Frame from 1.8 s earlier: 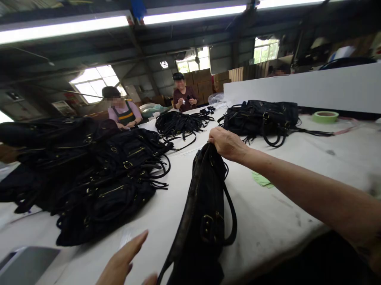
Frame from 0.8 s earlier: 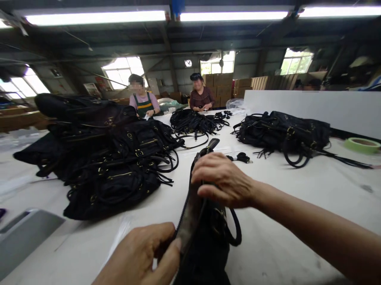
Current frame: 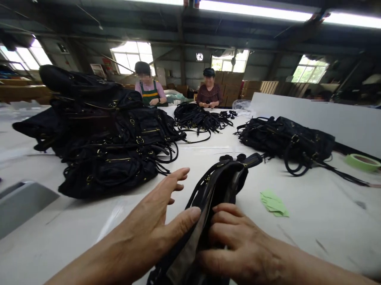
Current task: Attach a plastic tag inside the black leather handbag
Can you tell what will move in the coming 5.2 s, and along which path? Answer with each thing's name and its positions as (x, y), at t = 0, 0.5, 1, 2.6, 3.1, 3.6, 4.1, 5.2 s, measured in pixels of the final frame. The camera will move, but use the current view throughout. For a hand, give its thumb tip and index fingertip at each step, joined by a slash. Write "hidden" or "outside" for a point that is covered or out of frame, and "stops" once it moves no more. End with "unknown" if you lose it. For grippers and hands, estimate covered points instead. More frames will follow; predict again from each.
black leather handbag: (205, 222) (183, 229) (189, 260) (205, 226) (201, 247) (195, 246) (189, 237) (189, 236)
left hand: (195, 207)/(189, 172) (152, 186)/(161, 161) outside/(165, 230) (165, 213)/(165, 201) unknown
right hand: (207, 257)/(198, 262) (213, 215)/(229, 219) (214, 187)/(180, 188) (167, 244)/(168, 240) (172, 257)/(177, 255) (222, 215)/(225, 215) (198, 218)/(197, 209) (214, 257)/(212, 258)

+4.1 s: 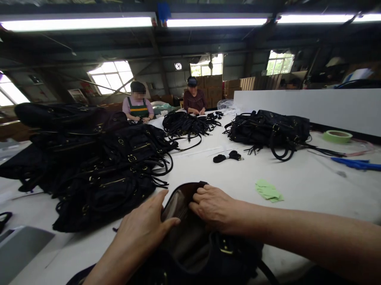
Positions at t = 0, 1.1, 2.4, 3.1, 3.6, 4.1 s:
black leather handbag: (193, 241) (189, 239) (201, 209) (203, 210) (206, 204) hidden
left hand: (173, 217)/(168, 198) (143, 202)/(158, 199) unknown
right hand: (199, 221)/(197, 213) (216, 253)/(215, 254) (189, 204)/(202, 201) (203, 191)/(206, 193) (264, 182)/(259, 182) (271, 194)/(271, 193)

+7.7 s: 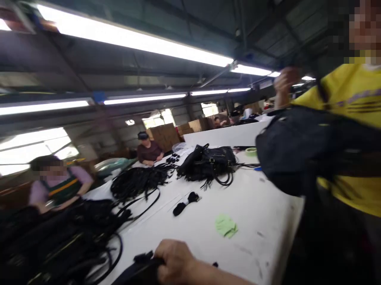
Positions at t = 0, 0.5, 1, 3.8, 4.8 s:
black leather handbag: (146, 271) outside outside (135, 284) outside
bundled black shoulder strap: (186, 203) (186, 203) (186, 203) (179, 206) (120, 283)
right hand: (155, 271)/(156, 267) (168, 219)/(162, 223) (167, 224)/(162, 224) (187, 201)/(182, 199) (142, 269)/(144, 268)

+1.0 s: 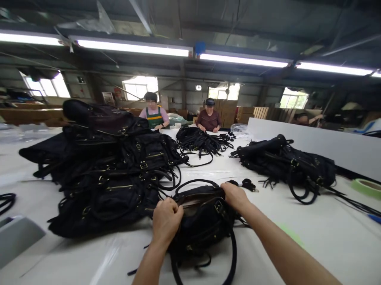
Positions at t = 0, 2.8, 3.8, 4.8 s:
black leather handbag: (199, 218) (201, 214) (196, 233) (205, 239)
bundled black shoulder strap: (242, 184) (236, 182) (209, 212) hidden
left hand: (181, 204)/(178, 215) (161, 222)/(165, 216) (175, 238)/(181, 242) (178, 224)/(175, 221)
right hand: (229, 191)/(223, 187) (244, 183)/(239, 177) (220, 213)/(221, 214) unknown

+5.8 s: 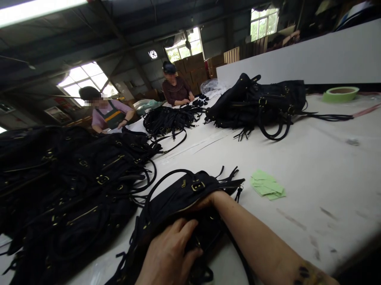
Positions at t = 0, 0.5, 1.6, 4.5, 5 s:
black leather handbag: (179, 226) (185, 230) (176, 227) hidden hidden
left hand: (191, 250)/(198, 226) (159, 241)/(163, 228) (169, 233)/(167, 223) unknown

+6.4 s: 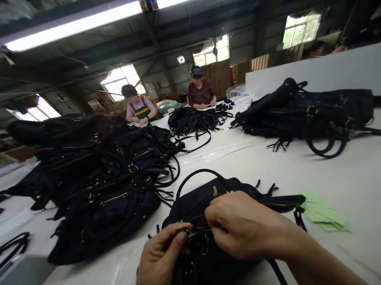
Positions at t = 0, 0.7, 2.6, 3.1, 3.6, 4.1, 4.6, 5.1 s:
black leather handbag: (220, 234) (231, 242) (239, 212) (236, 248) (229, 243) (224, 240) (228, 243) (229, 246)
thin clear plastic tag loop: (201, 230) (212, 234) hidden (182, 212) (184, 206) hidden hidden hidden
left hand: (188, 229)/(189, 225) (198, 237)/(192, 230) unknown
right hand: (218, 229)/(223, 234) (232, 234)/(232, 239) (216, 249)/(214, 241) (186, 222)/(180, 222) (189, 216)/(190, 226) (198, 234)/(200, 241) (192, 229)/(190, 230) (189, 229)/(189, 233)

